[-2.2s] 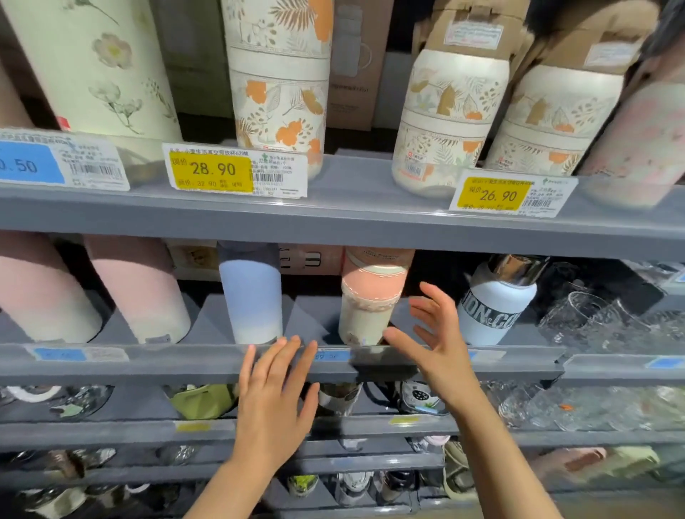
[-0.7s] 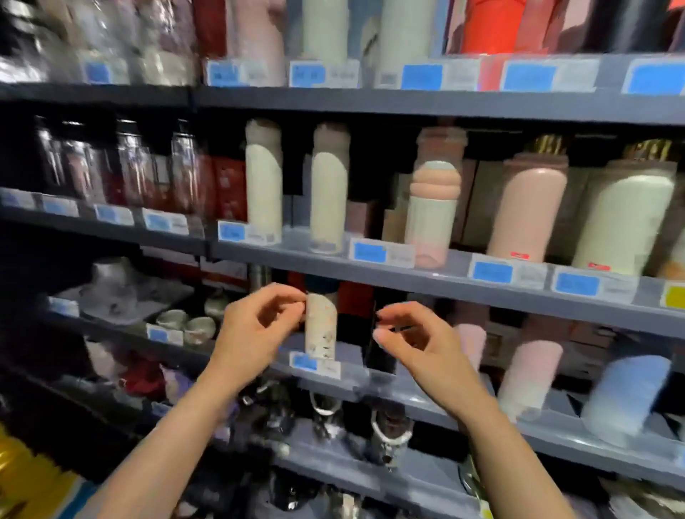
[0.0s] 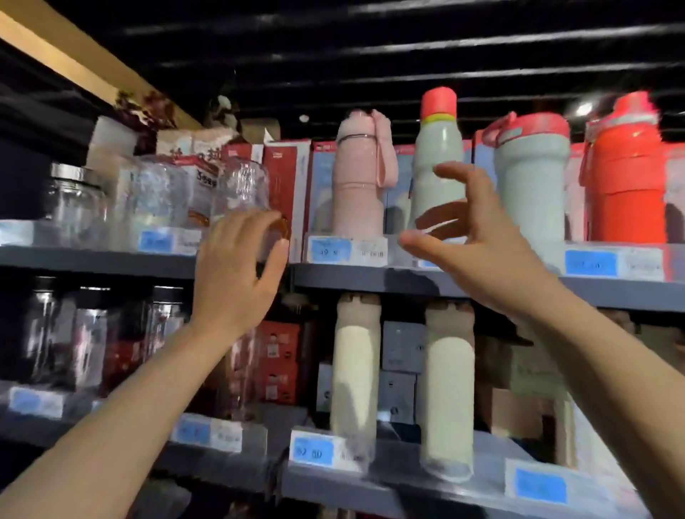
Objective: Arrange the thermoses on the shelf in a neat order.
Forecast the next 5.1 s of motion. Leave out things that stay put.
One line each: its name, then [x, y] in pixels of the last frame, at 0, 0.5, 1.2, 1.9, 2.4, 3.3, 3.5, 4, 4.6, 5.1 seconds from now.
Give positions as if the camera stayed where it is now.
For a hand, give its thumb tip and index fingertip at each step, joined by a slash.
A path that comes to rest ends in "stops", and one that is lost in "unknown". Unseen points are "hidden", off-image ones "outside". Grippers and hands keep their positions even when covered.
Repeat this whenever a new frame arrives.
left hand: [283, 237]/[278, 218] [289, 250]/[280, 234] [283, 252]/[280, 233] [282, 253]/[279, 233] [281, 252]/[279, 233] [317, 237]/[305, 209] [347, 249]/[340, 217] [341, 250]/[334, 232] stops
right hand: [395, 235]/[425, 167] [326, 205]/[373, 145] [324, 218]/[379, 151] [334, 220]/[381, 152] [334, 222]/[385, 156] [415, 212]/[470, 146] [402, 219]/[465, 157] [411, 230]/[470, 177] [429, 216]/[470, 174] [421, 222]/[475, 178]

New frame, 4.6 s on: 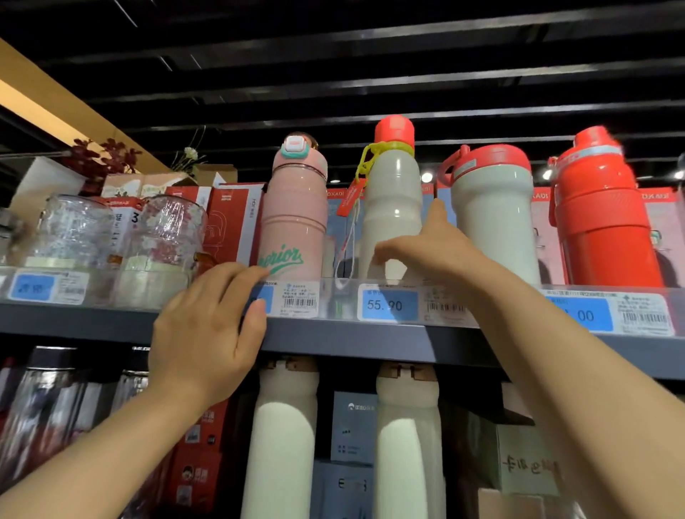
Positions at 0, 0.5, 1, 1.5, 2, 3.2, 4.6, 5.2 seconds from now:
left hand: [253, 295]/[257, 271] [255, 296]/[258, 272] [253, 297]/[256, 272] [251, 297]/[256, 271] [252, 298]/[257, 271] [257, 301]/[255, 273] [426, 314]/[413, 275] [428, 315]/[412, 274]
right hand: [377, 251]/[426, 206] [366, 258]/[433, 211] [356, 257]/[433, 195] [352, 264]/[433, 191] [355, 259]/[428, 203] [358, 274]/[406, 215] [457, 276]/[533, 221] [476, 268]/[531, 211]

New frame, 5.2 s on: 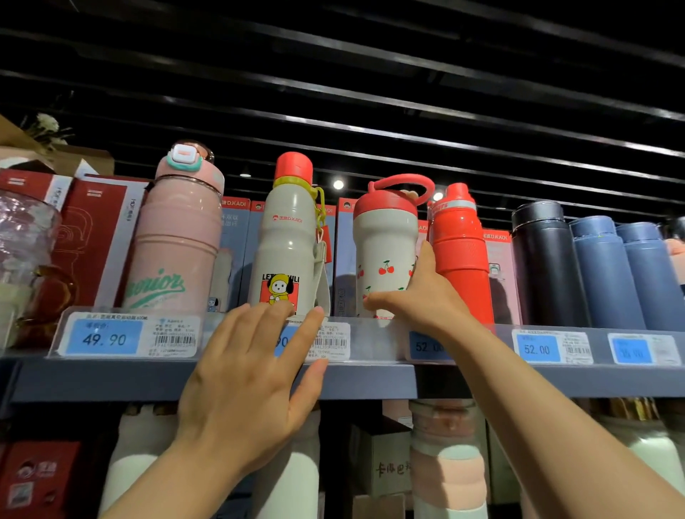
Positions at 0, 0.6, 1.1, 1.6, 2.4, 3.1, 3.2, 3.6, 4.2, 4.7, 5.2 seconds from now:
left hand: [312, 352]/[302, 308] [312, 350]/[302, 308] [310, 348]/[302, 305] [309, 350]/[301, 306] [309, 348]/[298, 307] [309, 348]/[299, 305] [308, 348]/[299, 305] [309, 347]/[298, 306] [404, 365]/[379, 308] [504, 339]/[474, 302] [492, 346]/[455, 321]
right hand: [362, 300]/[410, 249] [346, 315]/[385, 276] [357, 308]/[393, 257] [423, 293]/[485, 234] [425, 300]/[511, 242] [442, 294]/[501, 245] [445, 293]/[500, 245] [445, 296]/[470, 268] [466, 281]/[503, 242] [469, 291]/[490, 247] [535, 279]/[588, 223]

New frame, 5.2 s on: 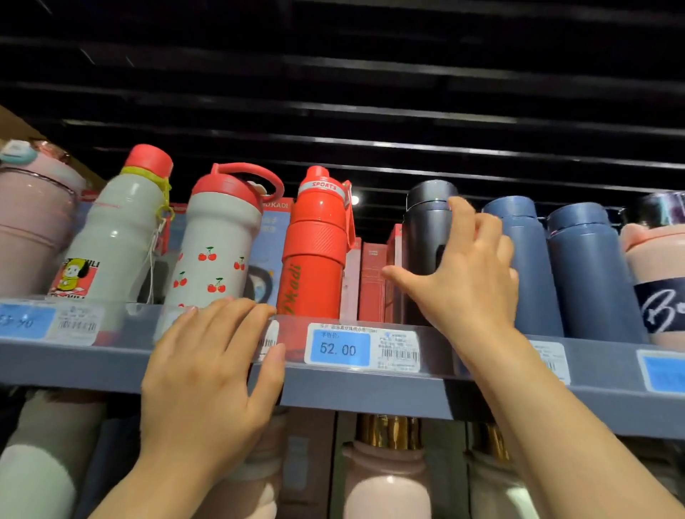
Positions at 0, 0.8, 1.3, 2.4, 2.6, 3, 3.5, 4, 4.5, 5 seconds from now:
black thermos with strap: [430, 251] [421, 252] [416, 249] [408, 253] stops
blue thermos with strap: [524, 265] [524, 265] [524, 265] [518, 267] [511, 269] stops
second blue thermos with strap: [595, 273] [595, 273] [595, 273] [595, 273] [595, 273] [595, 273] [595, 273] [584, 272] [589, 268] [579, 267]
left hand: [268, 340]/[261, 312] [269, 339]/[262, 307] [269, 340]/[262, 308] [445, 347]/[426, 288] [459, 353]/[428, 313] [454, 355]/[422, 320] [459, 358]/[424, 320] [456, 355]/[422, 318] [456, 358]/[420, 320] [451, 357]/[413, 321]
right hand: [383, 268]/[453, 198] [378, 279]/[462, 219] [373, 285]/[457, 226] [506, 289]/[551, 236] [502, 303]/[539, 243] [488, 295]/[550, 225] [505, 293]/[563, 224] [574, 307]/[620, 260] [585, 306]/[629, 247] [582, 313]/[639, 247]

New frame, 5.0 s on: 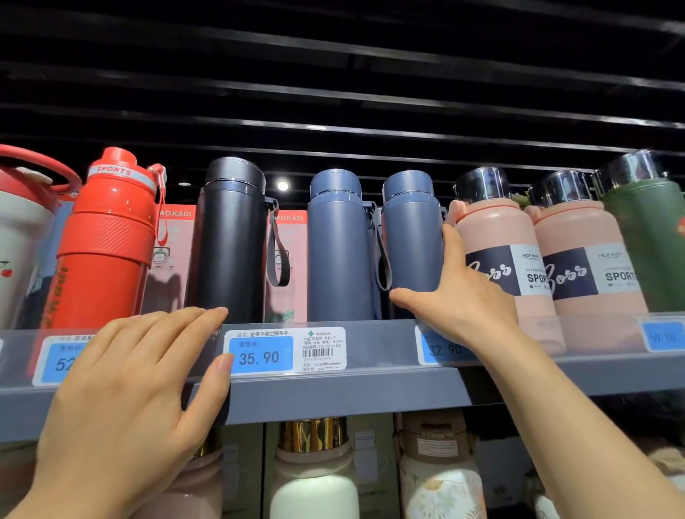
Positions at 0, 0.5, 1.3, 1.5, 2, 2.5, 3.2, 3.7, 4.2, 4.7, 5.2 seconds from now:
blue thermos with strap: [340, 246] [337, 249] [331, 245] [329, 245] [325, 244] [325, 244] hidden hidden hidden hidden hidden
left hand: [220, 356]/[211, 317] [220, 353]/[215, 317] [218, 355]/[211, 319] [219, 355]/[212, 319] [213, 380]/[219, 321] outside outside outside outside outside outside
right hand: [393, 291]/[447, 222] [320, 278]/[368, 202] [287, 293]/[357, 214] [299, 277]/[348, 222] [309, 340]/[317, 317] outside outside outside outside outside outside

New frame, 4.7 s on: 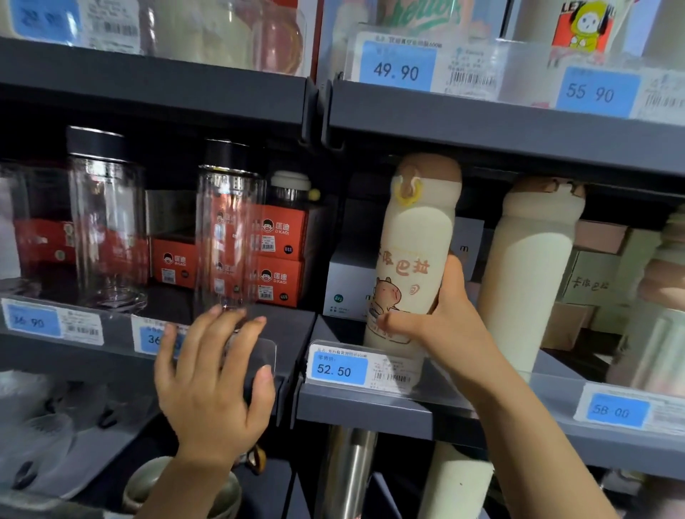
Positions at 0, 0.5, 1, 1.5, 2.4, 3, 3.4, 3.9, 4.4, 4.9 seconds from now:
left hand: [260, 347]/[254, 314] [343, 360]/[321, 316] [330, 366]/[322, 323] [331, 364]/[317, 323] [331, 366]/[317, 324] [331, 365]/[317, 324] [331, 364]/[316, 324] [331, 363]/[320, 323] [561, 424]/[566, 367] [621, 417]/[619, 365]
right hand: [378, 326]/[411, 262] [368, 317]/[419, 251] [383, 309]/[402, 268] [511, 331]/[598, 277] [485, 327]/[561, 264] [474, 331]/[543, 256] [487, 330]/[541, 263] [481, 324]/[531, 271] outside [674, 337]/outside

